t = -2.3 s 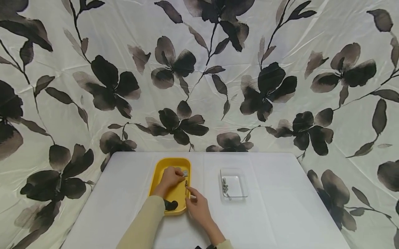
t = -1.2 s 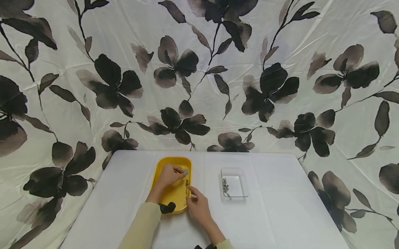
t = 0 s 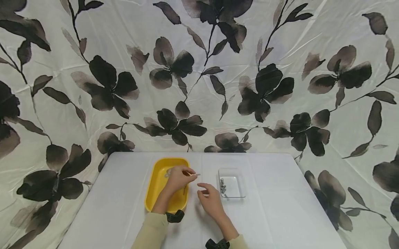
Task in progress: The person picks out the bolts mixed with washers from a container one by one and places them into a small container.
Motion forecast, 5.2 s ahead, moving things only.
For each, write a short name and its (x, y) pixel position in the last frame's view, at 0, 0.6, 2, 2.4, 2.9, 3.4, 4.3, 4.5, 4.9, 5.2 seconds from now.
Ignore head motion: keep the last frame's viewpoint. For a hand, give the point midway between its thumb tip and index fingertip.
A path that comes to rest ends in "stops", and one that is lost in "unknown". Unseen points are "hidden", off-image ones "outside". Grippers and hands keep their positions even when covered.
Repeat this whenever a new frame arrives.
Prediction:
short silver bolt: (198, 175) (209, 175) (229, 178) (232, 178) (233, 181) (226, 192) stops
left hand: (190, 174) (202, 174) (221, 178) (224, 178) (225, 180) (224, 180) (211, 173) (204, 171) (188, 168) (180, 171)
right hand: (192, 186) (211, 183) (236, 178) (237, 181) (235, 186) (235, 186) (235, 187) (235, 187) (234, 185) (223, 180)

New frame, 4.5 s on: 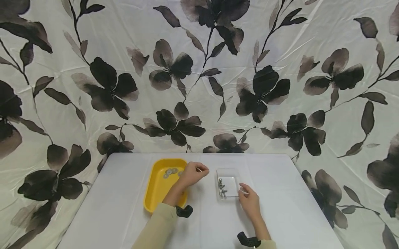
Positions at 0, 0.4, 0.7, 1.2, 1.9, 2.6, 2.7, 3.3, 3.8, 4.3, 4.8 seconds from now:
thick silver bolt: (183, 184) (183, 184) (183, 184) (183, 184) (183, 182) (181, 180) (181, 180) (180, 180) (179, 176) (180, 172) (187, 171)
left hand: (203, 170) (187, 168) (179, 170) (175, 177) (179, 182) (175, 179) (175, 179) (175, 178) (174, 175) (173, 172) (181, 171)
right hand: (233, 186) (232, 184) (222, 180) (195, 183) (187, 190) (178, 192) (177, 192) (177, 192) (177, 192) (177, 191) (186, 186)

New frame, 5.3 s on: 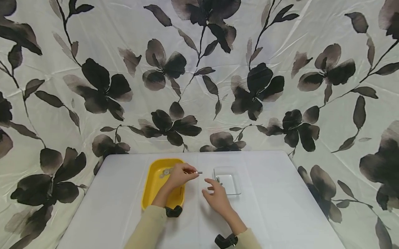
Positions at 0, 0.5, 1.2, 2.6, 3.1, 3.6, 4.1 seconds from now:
thick silver bolt: (199, 173) (208, 175) (218, 177) (225, 191) stops
left hand: (192, 172) (202, 174) (211, 176) (222, 177) (218, 177) (209, 173) (193, 170)
right hand: (198, 184) (209, 184) (227, 184) (230, 185) (230, 185) (226, 183) (204, 183)

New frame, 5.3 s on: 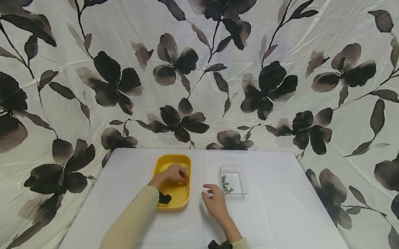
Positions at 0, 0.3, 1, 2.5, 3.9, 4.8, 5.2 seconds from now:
thin silver bolt: (186, 187) (186, 187) (184, 185) (183, 180) (185, 168) (210, 168) (218, 168)
left hand: (182, 180) (183, 181) (180, 181) (175, 180) (177, 168) (201, 167) (208, 167)
right hand: (198, 188) (199, 189) (189, 191) (180, 189) (193, 182) (222, 175) (229, 177)

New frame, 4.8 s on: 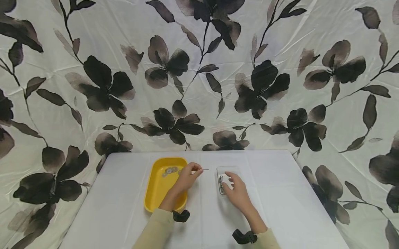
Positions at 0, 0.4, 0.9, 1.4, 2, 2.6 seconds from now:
thin silver bolt: (205, 169) (213, 170) (225, 175) (231, 177) (233, 179) hidden
left hand: (197, 169) (204, 169) (215, 173) (222, 177) stops
right hand: (218, 176) (225, 177) (232, 181) stops

